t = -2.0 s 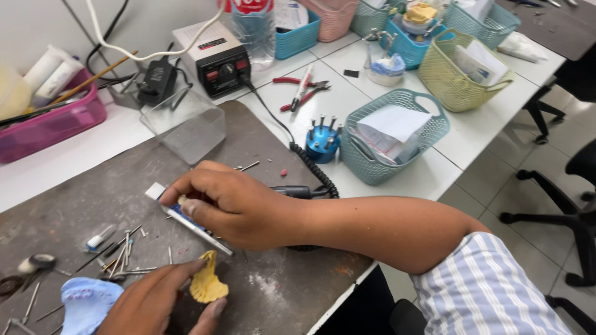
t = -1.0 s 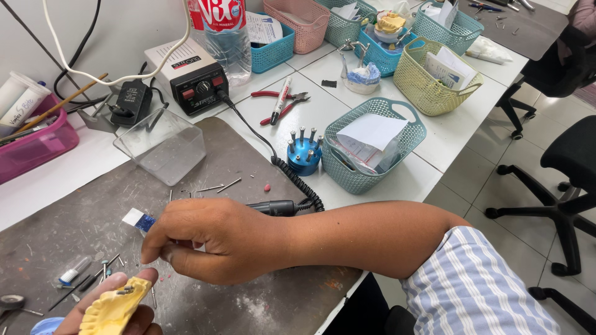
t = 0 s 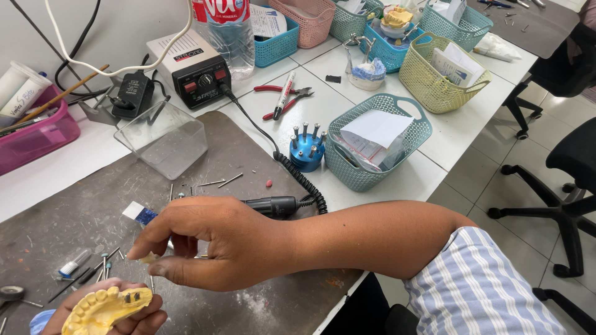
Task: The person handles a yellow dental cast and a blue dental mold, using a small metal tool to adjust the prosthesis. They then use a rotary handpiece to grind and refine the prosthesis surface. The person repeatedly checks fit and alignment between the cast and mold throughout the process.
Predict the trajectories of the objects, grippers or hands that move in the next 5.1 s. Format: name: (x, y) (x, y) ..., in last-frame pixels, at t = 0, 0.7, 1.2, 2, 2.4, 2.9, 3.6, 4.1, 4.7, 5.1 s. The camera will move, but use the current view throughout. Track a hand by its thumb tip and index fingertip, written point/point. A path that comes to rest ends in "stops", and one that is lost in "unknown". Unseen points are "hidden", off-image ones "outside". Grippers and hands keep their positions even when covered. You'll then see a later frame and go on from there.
yellow dental cast: (102, 310) (128, 308) (127, 313) (120, 322) (122, 318) (112, 313) (103, 333) outside outside outside
small white dental prosthesis: (149, 258) (155, 279) (153, 286) (149, 292) (145, 295) (132, 296) (126, 313) (137, 319) (148, 315) (135, 332)
left hand: (108, 281)/(140, 286) outside/(133, 285) outside/(134, 288) outside/(131, 299) outside/(133, 296) outside/(122, 286) outside/(108, 294) outside/(122, 300) outside/(143, 303) outside/(129, 300)
right hand: (158, 274)/(145, 260) (168, 282)/(155, 271) (172, 290)/(158, 277) (171, 293)/(157, 284) (167, 304)/(157, 288) (168, 306)/(152, 255) (174, 324)/(185, 257) (166, 323)/(157, 288) (167, 309)/(161, 284) (163, 314)/(126, 301)

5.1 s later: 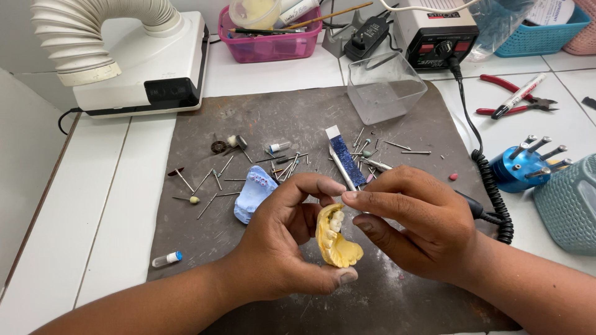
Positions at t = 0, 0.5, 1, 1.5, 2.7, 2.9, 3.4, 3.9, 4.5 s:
yellow dental cast: (335, 238) (331, 240) (330, 244) (336, 247) (338, 248) (339, 252) (340, 251) (341, 238) (342, 233)
small white dental prosthesis: (336, 221) (334, 226) (340, 236) (344, 240) (347, 237) (347, 240) (350, 241) (352, 234) (352, 235)
left hand: (345, 277)/(339, 196) (345, 275)/(331, 211) (336, 269)/(339, 215) (344, 262)/(349, 221) (339, 277)/(333, 226) (338, 281)/(336, 232) (339, 280)/(339, 235) (339, 268)/(339, 231) (342, 250)/(339, 224)
right hand: (358, 223)/(349, 195) (355, 236)/(354, 211) (352, 241)/(354, 221) (352, 245)/(356, 225) (349, 254)/(364, 233) (350, 254)/(364, 236) (350, 254)/(366, 237) (350, 249)/(369, 233) (353, 244)/(364, 216)

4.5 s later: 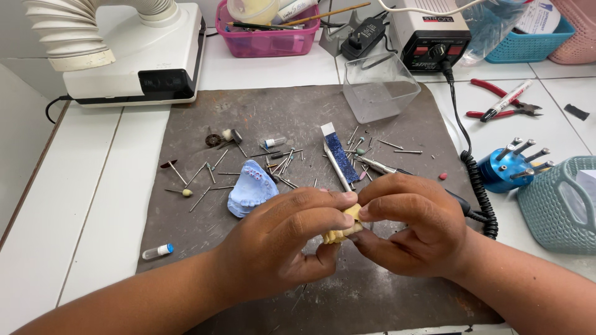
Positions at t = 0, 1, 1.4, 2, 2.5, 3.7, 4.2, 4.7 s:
yellow dental cast: (343, 226) (340, 213) (338, 213) (341, 220) (337, 222) (342, 213) stops
small white dental prosthesis: (353, 228) (356, 207) (354, 207) (358, 211) (352, 209) (356, 202) (350, 208) (350, 206)
left hand: (342, 243)/(342, 216) (329, 242)/(344, 201) (330, 241)/(344, 197) (331, 251)/(345, 207) (329, 252)/(342, 206) (317, 212)/(348, 198) (329, 227)/(341, 199) (342, 234)/(343, 200)
right hand: (353, 237)/(366, 210) (358, 220)/(369, 191) (353, 218)/(364, 192) (358, 218)/(363, 198) (357, 227)/(363, 199) (356, 234)/(363, 195) (352, 235)/(365, 195) (351, 236)/(363, 201)

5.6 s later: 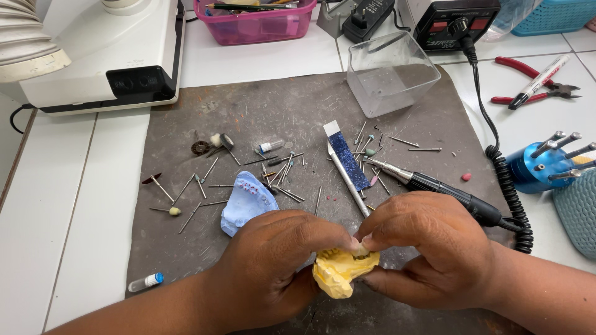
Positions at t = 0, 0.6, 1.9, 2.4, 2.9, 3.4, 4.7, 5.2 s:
yellow dental cast: (343, 270) (343, 285) (345, 263) (349, 248) (351, 242) (351, 236) (347, 237) (342, 229)
small white dental prosthesis: (360, 250) (366, 257) (352, 261) (325, 251) (327, 255) (322, 253) (302, 223) (306, 220)
left hand: (335, 276)/(351, 238) (351, 283)/(358, 259) (342, 272)/(343, 249) (326, 261)/(315, 241) (323, 269)/(316, 252) (316, 265)/(311, 250) (297, 230)/(304, 215) (305, 233)/(304, 217)
right hand: (366, 280)/(371, 239) (361, 279)/(370, 243) (366, 277)/(365, 248) (368, 268)/(372, 241) (371, 265)/(375, 237) (369, 257)/(379, 225) (368, 256)/(382, 217) (361, 253)/(375, 217)

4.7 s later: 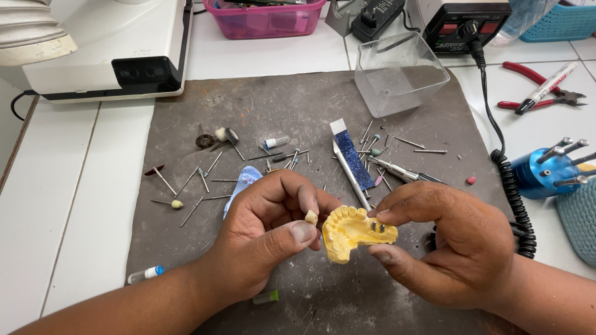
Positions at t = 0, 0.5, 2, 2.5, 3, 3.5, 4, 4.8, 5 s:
yellow dental cast: (355, 233) (351, 224) (350, 250) (349, 256) (351, 255) (352, 260) (350, 269) (346, 274) (339, 270)
small white dental prosthesis: (311, 218) (315, 215) (338, 231) (347, 234) (346, 233) (347, 235) (352, 245) (362, 253) hidden
left hand: (306, 224)/(312, 210) (314, 228)/(313, 212) (336, 246)/(331, 229) (339, 248)/(338, 226) (344, 250)/(340, 229) (347, 253)/(343, 230) (351, 263)/(341, 244) (356, 287)/(353, 254) (341, 281)/(344, 253)
right hand: (375, 252)/(390, 214) (368, 250)/(384, 214) (375, 244)/(363, 220) (377, 254)/(368, 227) (377, 256)/(369, 226) (377, 262)/(369, 234) (378, 270)/(369, 243) (374, 279)/(366, 249) (364, 273)/(354, 242)

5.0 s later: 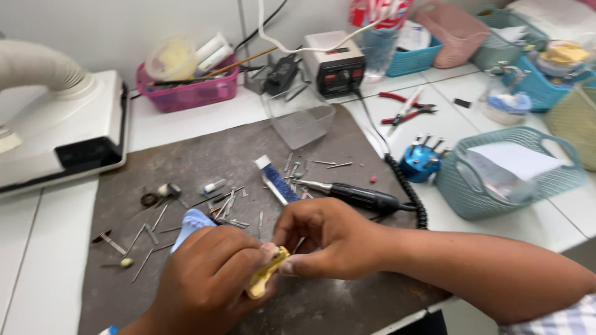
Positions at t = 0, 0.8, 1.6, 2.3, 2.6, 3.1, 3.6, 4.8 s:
yellow dental cast: (267, 272) (261, 237) (240, 236) (241, 247) (236, 246) (232, 263) (243, 246) (238, 244)
small white dental prosthesis: hidden hidden hidden hidden (244, 239) (248, 257) (261, 248) (255, 246)
blue articulating paper strip: (277, 181) (277, 181) (277, 181) (277, 181) (277, 181) (282, 169) (285, 175) (276, 221)
left hand: (272, 282)/(266, 254) (267, 250)/(254, 208) (243, 243)/(249, 222) (239, 244)/(254, 229) (226, 237)/(250, 228) (205, 257)/(238, 240) (200, 254)/(264, 236) (218, 263)/(247, 227)
right hand: (287, 268)/(278, 247) (284, 238)/(281, 227) (301, 219)/(299, 205) (268, 189)/(234, 159) (275, 178)/(257, 161) (299, 168)/(300, 159) (317, 163)/(316, 160) (289, 230)/(287, 215)

